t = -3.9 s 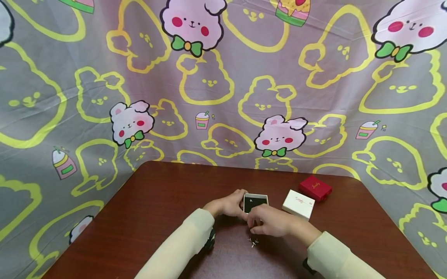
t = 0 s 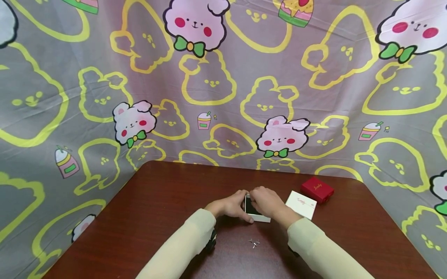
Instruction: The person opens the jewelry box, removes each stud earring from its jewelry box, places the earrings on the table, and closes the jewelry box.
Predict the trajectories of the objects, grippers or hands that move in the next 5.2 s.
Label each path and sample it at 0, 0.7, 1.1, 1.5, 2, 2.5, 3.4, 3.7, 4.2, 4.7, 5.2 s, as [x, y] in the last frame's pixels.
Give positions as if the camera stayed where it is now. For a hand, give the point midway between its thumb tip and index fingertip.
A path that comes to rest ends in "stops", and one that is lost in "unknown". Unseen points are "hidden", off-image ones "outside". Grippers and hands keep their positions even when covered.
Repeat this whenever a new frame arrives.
small silver stud earring: hidden hidden [258, 199] [258, 198] [260, 202] [261, 206] [260, 212] [256, 220] [252, 231] [254, 233] [258, 236]
right hand: [253, 205] [257, 202] [259, 202] [259, 201] [260, 203] [262, 207] [259, 214] [256, 222] [256, 232] [256, 232] [257, 218]

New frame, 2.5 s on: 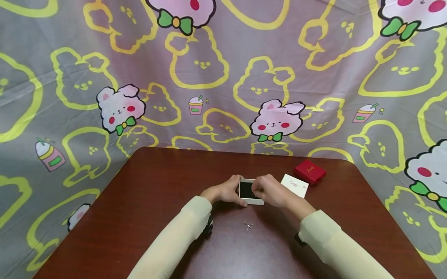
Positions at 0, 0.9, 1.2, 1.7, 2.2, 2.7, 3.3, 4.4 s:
small silver stud earring: [254, 193] [253, 199] [249, 207] [246, 217] [247, 219] [252, 221] stops
right hand: [255, 194] [253, 202] [250, 209] [249, 219] [249, 218] [251, 206] [258, 203] [266, 196]

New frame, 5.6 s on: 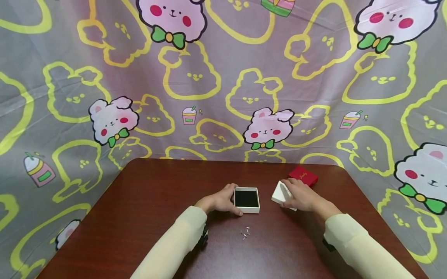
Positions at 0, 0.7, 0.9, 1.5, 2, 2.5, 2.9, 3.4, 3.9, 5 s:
white jewelry box lid: [284, 195] [278, 193] [274, 193] [261, 195] [254, 195] [248, 195] [246, 196] stops
right hand: [281, 194] [277, 194] [273, 195] [260, 200] [252, 197] [247, 198] [244, 199] [244, 202] [244, 203] [250, 204]

